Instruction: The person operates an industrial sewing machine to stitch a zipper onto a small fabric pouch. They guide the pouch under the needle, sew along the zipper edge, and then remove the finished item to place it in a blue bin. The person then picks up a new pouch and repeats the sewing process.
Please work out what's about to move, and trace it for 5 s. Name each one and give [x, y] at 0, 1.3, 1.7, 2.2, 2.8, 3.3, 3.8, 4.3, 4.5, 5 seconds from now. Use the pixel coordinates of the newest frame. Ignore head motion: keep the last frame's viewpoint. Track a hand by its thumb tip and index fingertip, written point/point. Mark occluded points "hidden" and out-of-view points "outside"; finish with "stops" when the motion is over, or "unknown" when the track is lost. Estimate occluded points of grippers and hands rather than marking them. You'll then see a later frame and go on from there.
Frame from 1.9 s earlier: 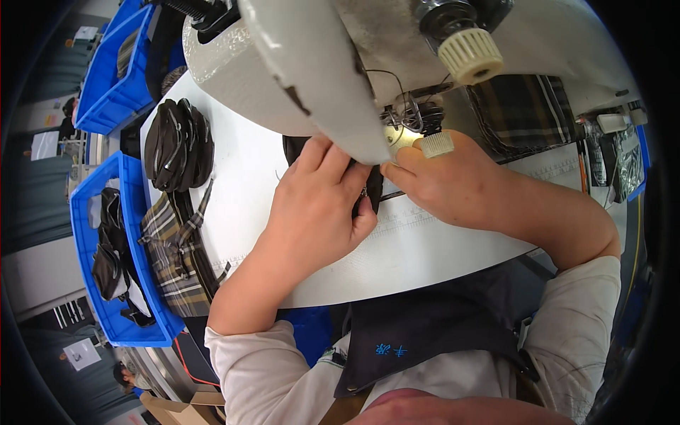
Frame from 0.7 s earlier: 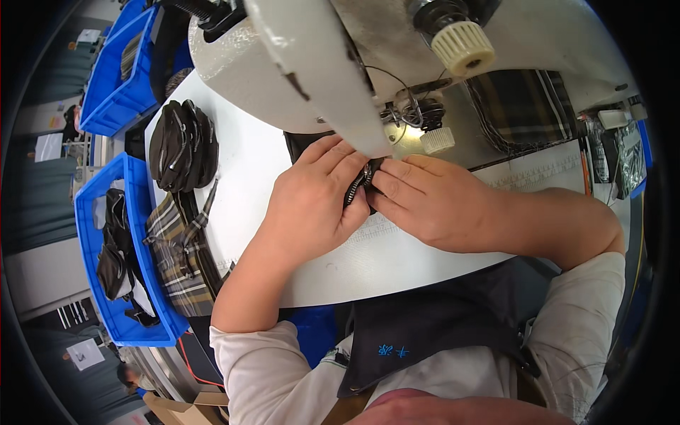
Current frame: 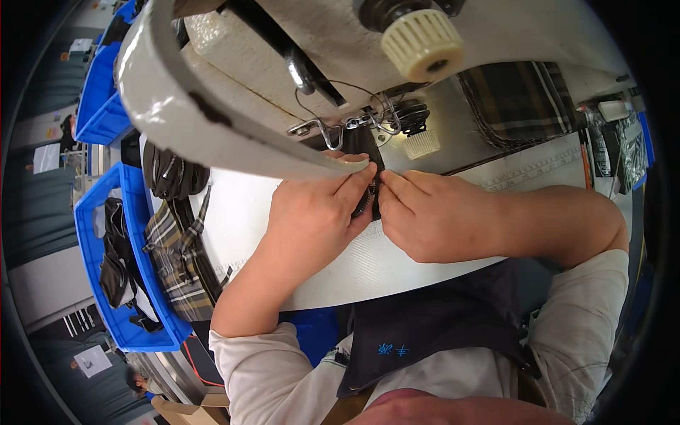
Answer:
dark zippered fabric pouch: [340, 172] [322, 148] [333, 149] [335, 153] [331, 156] [322, 156] [321, 147] [313, 136] stops
left hand: [357, 205]/[371, 168] [342, 151]/[344, 137] [337, 178]/[345, 165] [342, 169]/[356, 149] [358, 170]/[363, 154] [364, 180]/[374, 160] [363, 182]/[375, 164] [356, 162]/[368, 143] [353, 163]/[365, 146] [352, 168]/[366, 148]
right hand: [407, 221]/[410, 209] [405, 193]/[394, 177] [400, 194]/[393, 180] [394, 196]/[389, 181] [402, 206]/[388, 186] [408, 208]/[394, 190] [407, 206]/[398, 191] [405, 190]/[378, 169] [395, 198]/[367, 178] [395, 199]/[371, 180]

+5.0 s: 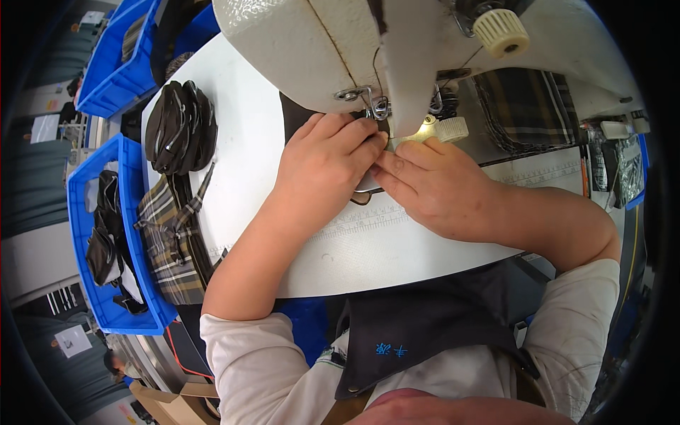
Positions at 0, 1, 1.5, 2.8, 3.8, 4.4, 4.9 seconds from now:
dark zippered fabric pouch: [329, 123] [318, 124] [322, 125] [317, 136] [322, 138] [323, 144] [334, 151]
left hand: [363, 157]/[380, 139] [364, 145]/[380, 123] [358, 147]/[377, 130] [365, 158]/[380, 127] [375, 157]/[384, 127] [349, 141]/[366, 127] [348, 174]/[367, 142]
right hand: [403, 192]/[381, 171] [400, 192]/[385, 163] [402, 193]/[381, 162] [408, 185]/[393, 162] [409, 185]/[404, 173] [398, 196]/[374, 174] [402, 198]/[386, 181]

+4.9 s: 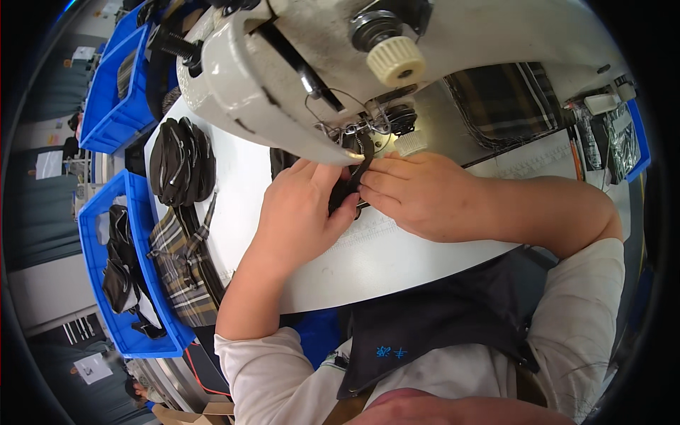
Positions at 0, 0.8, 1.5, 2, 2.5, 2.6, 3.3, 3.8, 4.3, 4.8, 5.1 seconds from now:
dark zippered fabric pouch: [321, 172] [322, 173] [324, 176] [321, 177] [319, 167] [318, 163] [312, 156] [314, 156] [318, 156] [318, 163] [316, 162]
left hand: [337, 192]/[350, 160] [355, 167]/[356, 158] [360, 187]/[365, 174] [363, 203]/[370, 176] [365, 190]/[367, 160] [364, 183]/[365, 153] [339, 166]/[342, 146] [335, 161]/[343, 148] [342, 163]/[346, 143] [353, 177]/[360, 162] [355, 175]/[360, 161]
right hand: [391, 208]/[374, 194] [387, 214]/[377, 195] [399, 228]/[389, 204] [406, 227]/[394, 208] [400, 207]/[387, 188] [397, 201]/[387, 185] [392, 201]/[374, 187] [391, 203]/[377, 191] [388, 204]/[375, 191] [396, 204]/[382, 187] [399, 205]/[378, 186]

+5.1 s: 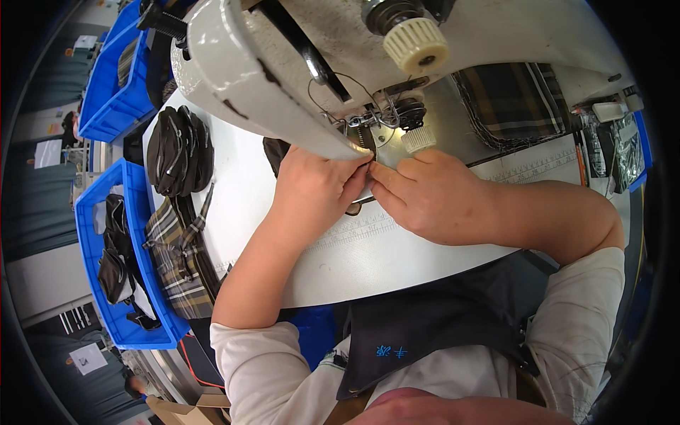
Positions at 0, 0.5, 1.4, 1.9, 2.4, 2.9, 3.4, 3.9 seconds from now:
dark zippered fabric pouch: [318, 154] [315, 156] [314, 156] [312, 155] [314, 162] [316, 169] [322, 166] [325, 175]
left hand: [358, 169]/[363, 154] [364, 166]/[367, 152] [358, 161]/[363, 146] [355, 162]/[366, 143] [353, 165]/[368, 141] [341, 162]/[360, 142] [356, 169]/[362, 142] [349, 165]/[358, 144]
right hand: [402, 202]/[381, 182] [400, 196]/[386, 179] [398, 188]/[381, 166] [398, 190]/[381, 169] [400, 185]/[389, 168] [400, 185]/[390, 172] [403, 183]/[393, 171] [397, 201]/[392, 193]

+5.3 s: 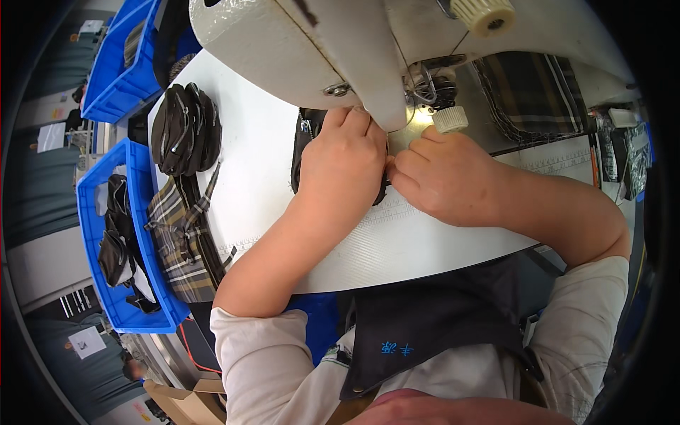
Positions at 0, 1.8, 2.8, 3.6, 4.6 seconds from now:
dark zippered fabric pouch: [340, 154] [342, 157] [352, 162] [359, 158] [354, 144]
left hand: [365, 146]/[374, 118] [372, 156]/[385, 133] [375, 159]/[381, 132] [377, 143]/[384, 117] [366, 155]/[379, 124]
right hand: [410, 186]/[410, 181] [411, 193]/[404, 187] [412, 184]/[415, 179] [421, 177]/[422, 171] [425, 165]/[412, 148]

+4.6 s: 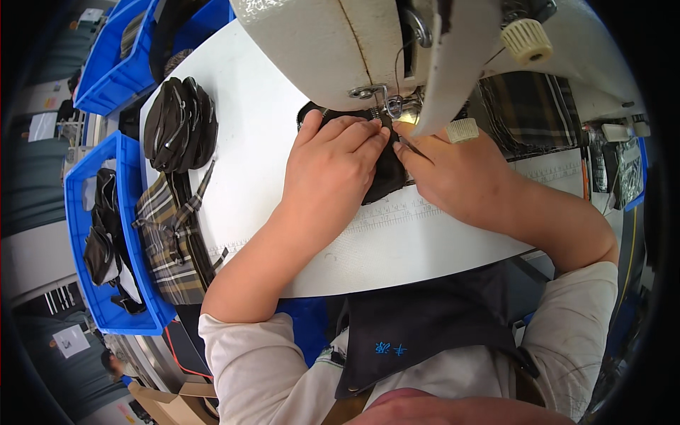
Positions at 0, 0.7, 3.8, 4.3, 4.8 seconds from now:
dark zippered fabric pouch: [354, 149] [348, 132] hidden hidden hidden
plaid fabric panel: [528, 110] [528, 110] [528, 110] [515, 79] [508, 111]
left hand: [365, 160]/[380, 130] [352, 137]/[370, 113] [293, 188]/[282, 174] stops
right hand: [423, 172]/[411, 155] [425, 163]/[400, 128] unknown

